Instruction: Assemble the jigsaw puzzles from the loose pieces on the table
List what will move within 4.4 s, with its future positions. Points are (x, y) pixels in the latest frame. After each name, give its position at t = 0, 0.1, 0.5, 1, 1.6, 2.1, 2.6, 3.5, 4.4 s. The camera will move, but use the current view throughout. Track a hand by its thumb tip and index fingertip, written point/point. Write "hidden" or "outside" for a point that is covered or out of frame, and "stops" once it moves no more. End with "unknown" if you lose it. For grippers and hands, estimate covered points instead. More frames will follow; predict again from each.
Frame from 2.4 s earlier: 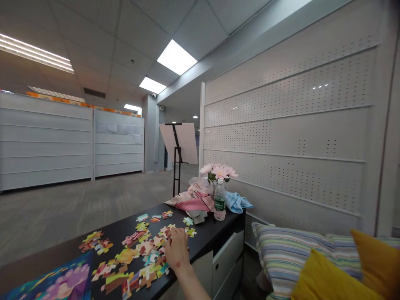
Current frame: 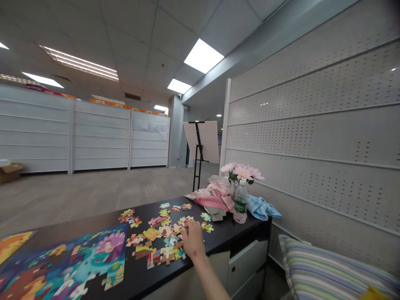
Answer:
yellow and dark blue puzzle piece: hidden hidden hidden hidden hidden hidden hidden (150, 238) (144, 225)
teal and yellow puzzle piece: hidden hidden hidden hidden hidden hidden hidden (171, 253) (187, 241)
right hand: (189, 229)/(183, 230) (189, 229)/(183, 230) (190, 229)/(184, 229) (189, 227)/(188, 225) (187, 228)/(187, 228) (190, 230)/(190, 223) (194, 236)/(190, 231) (162, 261)/(166, 238) (188, 247)/(190, 234)

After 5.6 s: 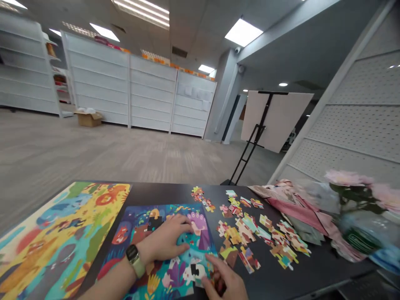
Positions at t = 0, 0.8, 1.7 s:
left hand: (186, 250)/(197, 238) (187, 247)/(195, 237) (152, 217)/(153, 214)
right hand: (201, 277)/(203, 256) (200, 277)/(197, 272) (207, 263)/(203, 255)

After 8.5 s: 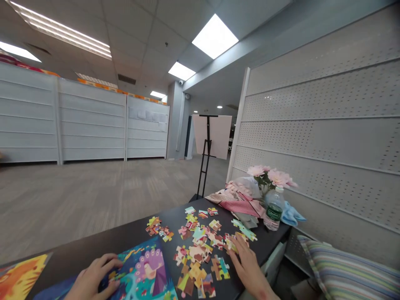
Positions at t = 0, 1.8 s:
right hand: (229, 254)/(227, 240) (226, 234)/(229, 235)

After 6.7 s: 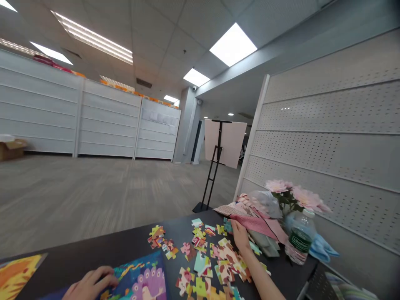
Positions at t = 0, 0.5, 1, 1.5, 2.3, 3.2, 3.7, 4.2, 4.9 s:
red striped puzzle piece: (228, 225) (226, 224) (226, 225) (226, 227) (225, 230) (235, 234) (235, 234) hidden hidden
mint green puzzle piece: (201, 263) (201, 263) (201, 263) (201, 263) (201, 263) (187, 282) (175, 298) stops
dark blue and brown puzzle piece: hidden hidden hidden hidden hidden hidden outside outside (94, 284)
right hand: (231, 220)/(227, 221) (229, 227)/(229, 216) (228, 227)/(227, 219) (230, 228)/(226, 222) (221, 228)/(223, 228) unknown

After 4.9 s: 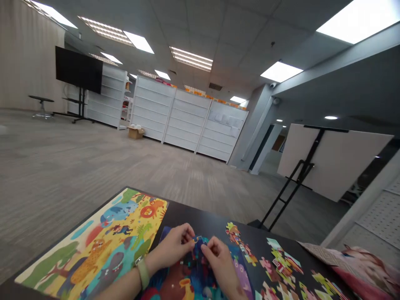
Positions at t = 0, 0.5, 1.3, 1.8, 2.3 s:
dark blue and brown puzzle piece: (201, 245) (190, 261) hidden hidden hidden
left hand: (193, 248)/(196, 243) (187, 246)/(192, 252) (185, 255)/(190, 255) (177, 219)/(181, 218) (110, 285)/(118, 266)
right hand: (201, 245)/(207, 254) (199, 264)/(195, 256) (201, 259)/(197, 262) (181, 278)/(184, 243) outside/(212, 276)

